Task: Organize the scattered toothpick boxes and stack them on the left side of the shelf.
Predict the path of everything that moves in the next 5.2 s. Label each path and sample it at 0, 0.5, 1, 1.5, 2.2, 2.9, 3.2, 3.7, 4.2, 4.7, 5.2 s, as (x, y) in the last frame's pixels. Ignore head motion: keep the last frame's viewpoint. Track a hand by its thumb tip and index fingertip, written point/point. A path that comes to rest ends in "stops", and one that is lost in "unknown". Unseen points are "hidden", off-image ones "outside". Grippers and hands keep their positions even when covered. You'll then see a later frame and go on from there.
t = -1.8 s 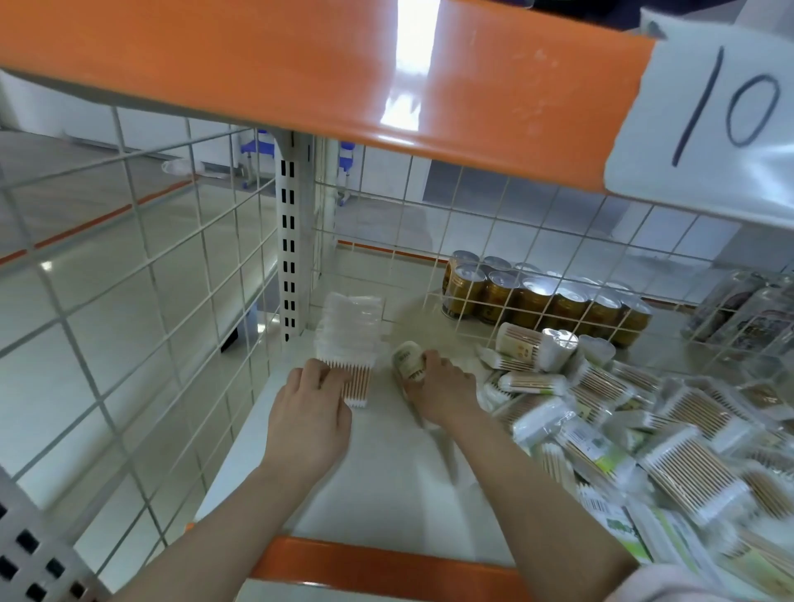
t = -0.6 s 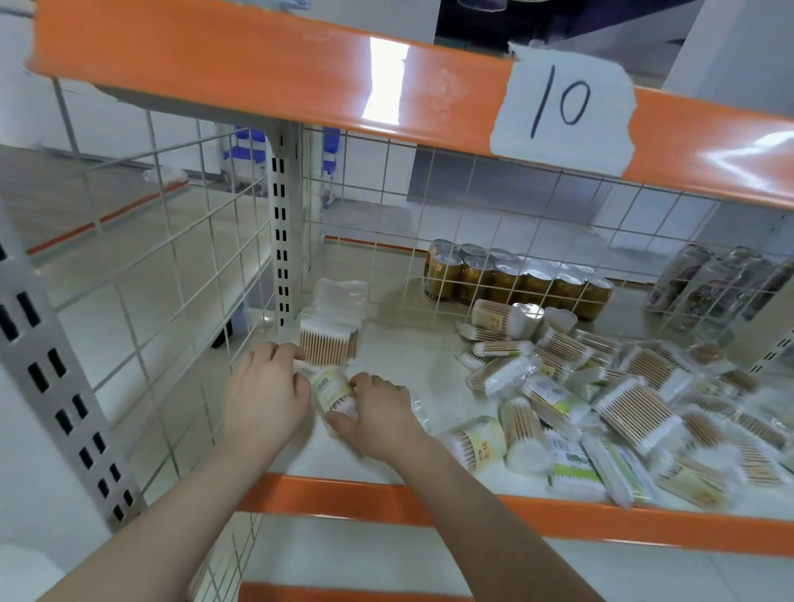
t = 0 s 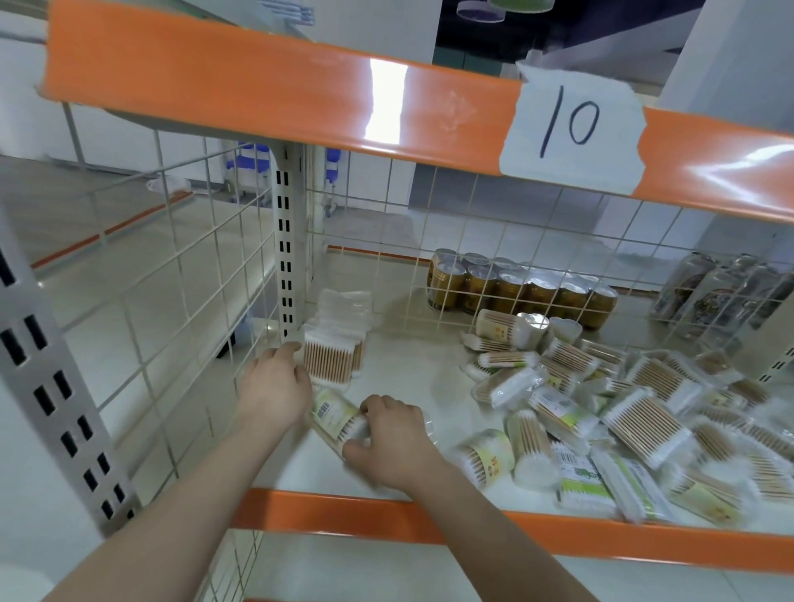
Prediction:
round toothpick tub with green label: (337, 420) (332, 405) stops
round clear toothpick tub: (422, 437) (397, 452) stops
flat toothpick packet with green label: (507, 360) (507, 360) (507, 360) (507, 360) (499, 358) (454, 351) (446, 355) (441, 362) (428, 364) stops
left hand: (294, 367)/(294, 340) (311, 349)/(312, 321) (326, 356)/(328, 321) (340, 352)/(336, 319) (383, 361)/(391, 344) (380, 372)/(388, 355) (394, 371)/(392, 343) (423, 378)/(426, 351) (397, 372)/(402, 364) (396, 374)/(394, 360) (411, 382)/(406, 361)
right hand: (345, 434)/(363, 408) (384, 381)/(388, 361) (419, 370)/(417, 354) (440, 371)/(434, 354) (501, 359)/(507, 347) (468, 348)/(460, 330) (461, 348)/(447, 317) (449, 342)/(438, 302) (457, 357)/(451, 322) (463, 361)/(456, 333) (456, 337)/(454, 310)

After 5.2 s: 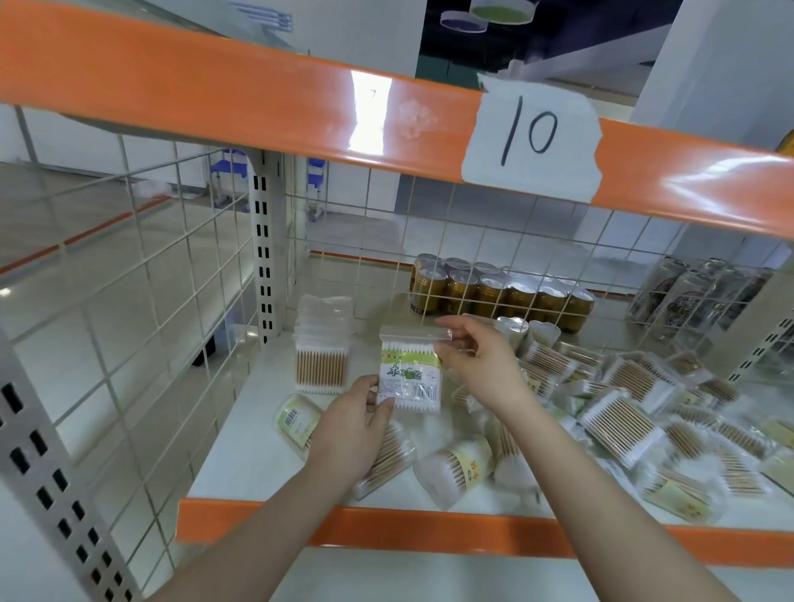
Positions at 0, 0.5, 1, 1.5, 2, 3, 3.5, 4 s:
flat toothpick packet with green label: (411, 370) (403, 367) (416, 361) (414, 355) (411, 355) (383, 330) (378, 322) (384, 319)
left hand: (391, 388)/(386, 367) (380, 385)/(378, 364) (357, 384)/(361, 358) (321, 371)/(325, 339) (321, 359)/(335, 311) (321, 352)/(338, 309) (325, 350)/(341, 306) (337, 348)/(345, 306)
right hand: (435, 342)/(433, 315) (434, 346)/(427, 315) (436, 350)/(437, 332) (424, 350)/(426, 340) (436, 365)/(408, 341) (393, 333)/(396, 315) (389, 326)/(390, 306) (403, 321)/(400, 296)

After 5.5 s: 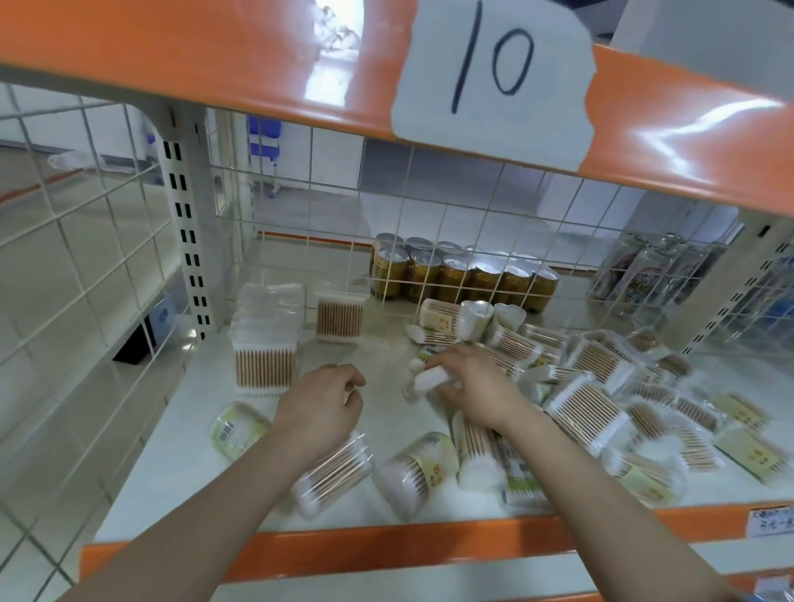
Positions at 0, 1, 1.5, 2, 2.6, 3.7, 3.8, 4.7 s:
flat toothpick packet with green label: (429, 379) (399, 356) (394, 363) (392, 359) (390, 354) (344, 337) (340, 331) (332, 322)
left hand: (354, 383)/(365, 369) (373, 376)/(369, 350) (374, 385)/(375, 352) (343, 384)/(339, 347) (293, 372)/(299, 360) (272, 346)/(277, 302) (271, 343)/(277, 302) (288, 340)/(283, 298)
right hand: (432, 382)/(423, 365) (434, 334)/(422, 316) (427, 334)/(414, 319) (416, 349)/(416, 334) (392, 352)/(391, 334) (360, 335)/(363, 319) (357, 329)/(361, 315) (353, 318)/(362, 289)

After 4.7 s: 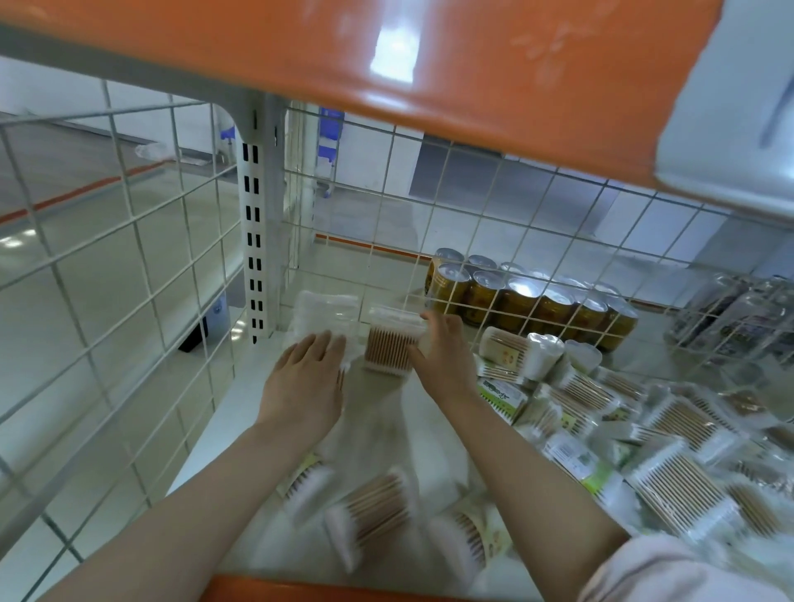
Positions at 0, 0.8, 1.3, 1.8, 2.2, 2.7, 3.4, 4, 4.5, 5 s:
flat toothpick packet with green label: (578, 462) (571, 462) (567, 462) (576, 444) (543, 422) (486, 445) (500, 425) (500, 415) (491, 409) (477, 409)
left hand: (344, 361)/(342, 315) (461, 420)/(475, 396) (498, 460)/(512, 444) (475, 454)/(489, 437) (464, 437)/(469, 422) (451, 418)/(462, 407) (477, 440)/(488, 415) (486, 445)/(480, 390) (472, 435)/(470, 379) (455, 428)/(458, 383)
right hand: (411, 342)/(422, 311) (544, 399)/(541, 377) (590, 506)/(591, 447) (625, 472)/(615, 446) (591, 462)/(587, 432) (549, 484)/(541, 471) (567, 442)/(557, 426) (562, 418)/(549, 389) (550, 416)/(543, 389) (506, 411)/(512, 375)

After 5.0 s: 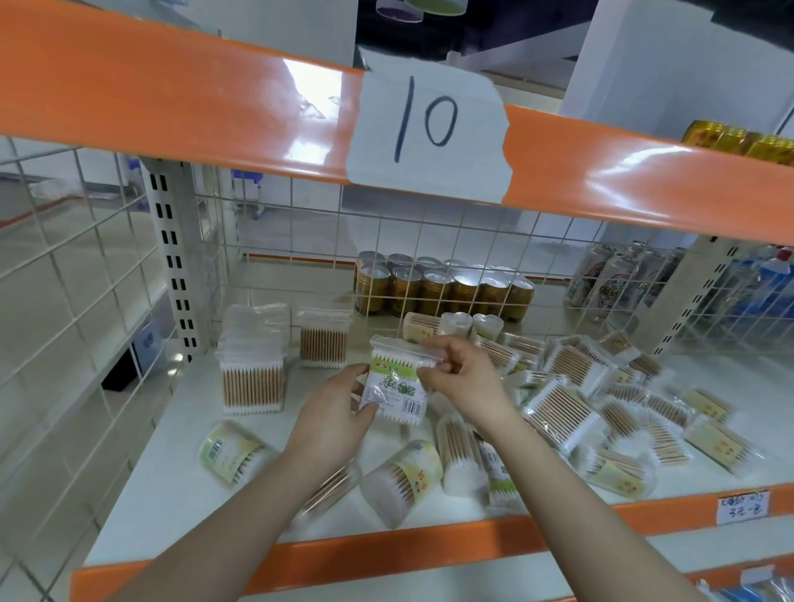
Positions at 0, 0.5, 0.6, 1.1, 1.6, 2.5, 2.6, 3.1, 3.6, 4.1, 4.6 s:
flat toothpick packet with green label: (398, 380) (390, 368) (391, 366) (375, 373) (365, 377) (333, 364) (328, 362) (320, 351) stops
left hand: (376, 394)/(375, 358) (330, 385)/(340, 364) (315, 387)/(324, 374) (286, 400)/(292, 371) (275, 364)/(275, 324) (279, 353)/(277, 322) (280, 353)/(276, 322) (278, 354)/(278, 323) (283, 352)/(285, 316) (345, 377)/(355, 360) (425, 415)/(433, 395)
right hand: (415, 372)/(414, 342) (402, 367)/(402, 353) (397, 366)/(396, 350) (378, 373)/(374, 348) (370, 377)/(359, 348) (336, 363)/(344, 337) (335, 358)/(341, 336) (334, 343)/(336, 331) (338, 343)/(342, 320) (401, 357)/(396, 339) (481, 392)/(473, 376)

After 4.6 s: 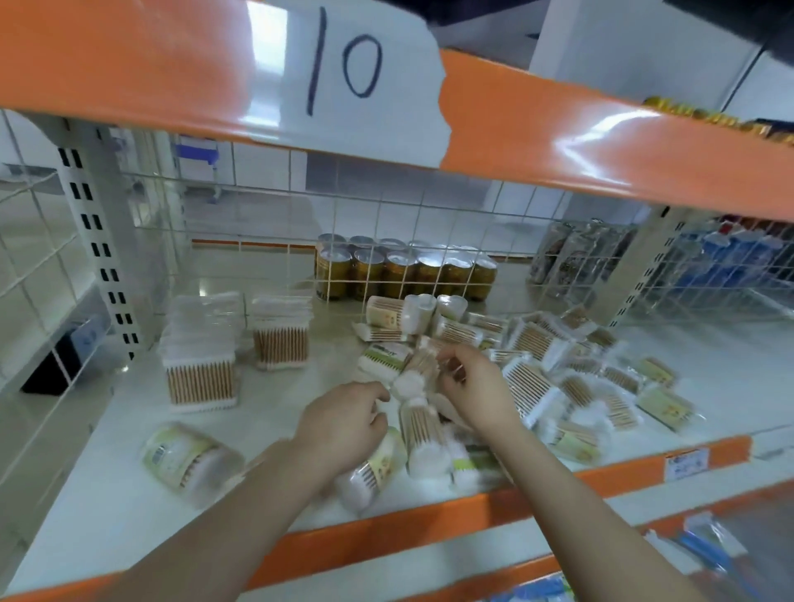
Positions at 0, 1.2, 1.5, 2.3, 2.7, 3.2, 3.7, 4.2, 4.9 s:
flat toothpick packet with green label: hidden (497, 446) (497, 445) (519, 401) (463, 395) (396, 389) (373, 382) (351, 373) (325, 359)
left hand: (386, 400)/(394, 379) (452, 429)/(463, 418) (449, 431)/(460, 422) (431, 432)/(447, 402) (426, 432)/(423, 379) (378, 431)/(372, 391) (338, 384)/(334, 353) (315, 372)/(307, 343) (302, 383)/(288, 336)
right hand: (443, 373)/(435, 357) (491, 480)/(509, 427) (508, 475)/(512, 431) (549, 417)/(541, 389) (498, 378)/(494, 351) (430, 366)/(422, 346) (416, 381)/(401, 360) (386, 378)/(380, 358) (356, 383)/(345, 338)

